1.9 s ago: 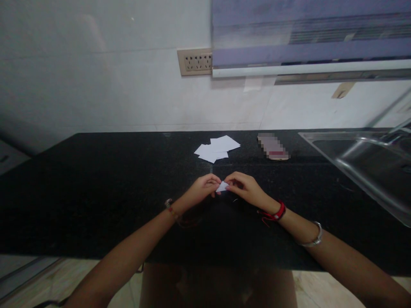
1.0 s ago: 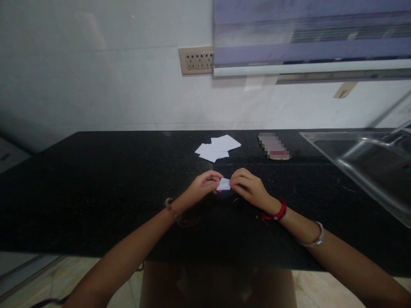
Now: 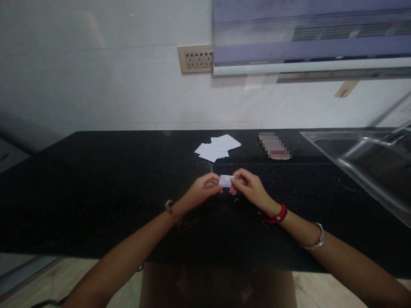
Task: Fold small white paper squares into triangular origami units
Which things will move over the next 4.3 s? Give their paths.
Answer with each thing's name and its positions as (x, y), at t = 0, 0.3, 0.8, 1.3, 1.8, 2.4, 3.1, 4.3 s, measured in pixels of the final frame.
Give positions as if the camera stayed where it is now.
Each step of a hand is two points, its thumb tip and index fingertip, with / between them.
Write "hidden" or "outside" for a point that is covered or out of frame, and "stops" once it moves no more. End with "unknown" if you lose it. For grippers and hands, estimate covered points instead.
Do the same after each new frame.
small folded white paper: (225, 181) (230, 181) (223, 182) (224, 185) (222, 186) (222, 189) (223, 192) (223, 183)
left hand: (224, 188)/(222, 185) (225, 190)/(227, 182) (224, 189)/(220, 176) (221, 188)/(219, 180) (219, 188)/(218, 187) (220, 192)/(220, 190) (218, 190)/(217, 191) (222, 185)/(221, 179)
right hand: (231, 181)/(232, 181) (231, 186)/(230, 186) (227, 184)/(226, 191) (227, 188)/(227, 183) (229, 191)/(224, 189) (228, 195)/(223, 191) (227, 190)/(226, 189) (227, 186)/(226, 187)

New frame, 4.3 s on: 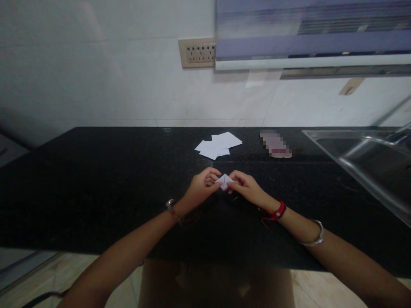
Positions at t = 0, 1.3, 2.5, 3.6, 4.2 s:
left hand: (222, 183)/(222, 177) (220, 186)/(218, 188) (223, 186)/(222, 181) (220, 187)/(223, 185) (220, 179)/(219, 180)
right hand: (228, 184)/(227, 185) (230, 186)/(228, 186) (228, 184)/(227, 172) (234, 180)/(232, 176) (230, 185)/(227, 184)

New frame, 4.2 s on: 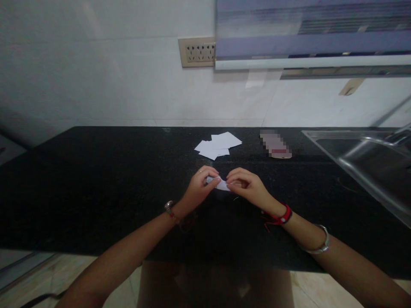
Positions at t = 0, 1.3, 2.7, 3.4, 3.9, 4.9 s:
left hand: (220, 179)/(219, 181) (219, 181)/(218, 174) (218, 183)/(227, 178) (219, 182)/(228, 175) (220, 183)/(227, 174) (220, 181)/(226, 171)
right hand: (230, 186)/(227, 184) (229, 181)/(225, 180) (226, 190)/(223, 189) (226, 190)/(222, 191) (227, 190)/(222, 191) (222, 188)/(224, 173)

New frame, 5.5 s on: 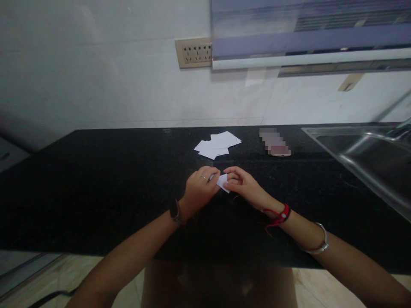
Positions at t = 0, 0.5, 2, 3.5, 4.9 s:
left hand: (218, 181)/(220, 175) (219, 181)/(217, 181) (225, 185)/(222, 183) (224, 183)/(222, 181) (217, 185)/(221, 180)
right hand: (224, 185)/(225, 174) (229, 185)/(228, 177) (232, 182)/(230, 168) (230, 178)/(231, 174) (231, 184)/(229, 183)

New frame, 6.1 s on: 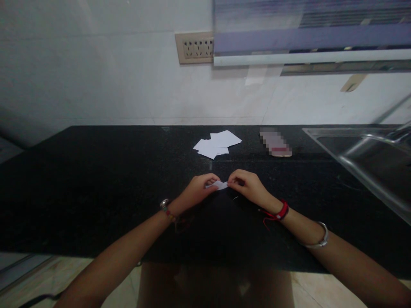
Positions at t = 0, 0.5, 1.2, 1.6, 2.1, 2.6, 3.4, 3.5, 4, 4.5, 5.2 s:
small folded white paper: (220, 185) (219, 181) (219, 181) (219, 180) (220, 178) (221, 182) (221, 180) (221, 180) (222, 176) (222, 173) (220, 176)
left hand: (218, 187)/(221, 184) (219, 183)/(222, 182) (220, 183)/(223, 180) (221, 185)/(221, 177) (222, 189)/(218, 169) (222, 189)/(223, 180) (221, 187)/(220, 179) (222, 187)/(221, 178) (221, 183)/(218, 166) (221, 178)/(221, 167) (220, 179)/(223, 171)
right hand: (230, 184)/(229, 185) (230, 182)/(227, 184) (231, 178)/(229, 183) (230, 180)/(229, 171) (228, 184)/(225, 180) (226, 189)/(230, 186) (229, 187)/(232, 188) (229, 188)/(230, 186) (226, 184)/(230, 180) (225, 183)/(223, 173) (225, 185)/(219, 175)

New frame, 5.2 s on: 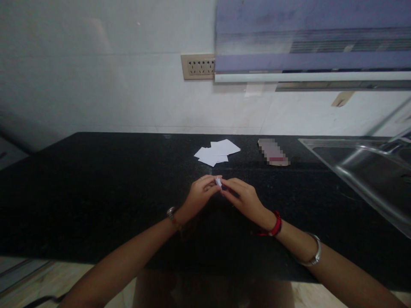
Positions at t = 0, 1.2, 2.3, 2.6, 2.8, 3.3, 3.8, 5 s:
small folded white paper: (219, 183) (223, 183) (224, 185) (222, 184) (222, 185) (223, 185) (220, 184) (219, 193)
left hand: (220, 186)/(222, 178) (219, 187)/(219, 184) (225, 192)/(222, 187) (224, 191)/(221, 188) (224, 191)/(222, 188) (223, 190)/(223, 188) (222, 190)/(218, 190) (219, 190)/(219, 188)
right hand: (224, 192)/(218, 183) (231, 183)/(225, 183) (225, 192)/(228, 180) (224, 192)/(227, 181) (225, 192)/(226, 181) (226, 192)/(226, 183) (225, 193)/(226, 180) (227, 195)/(223, 194)

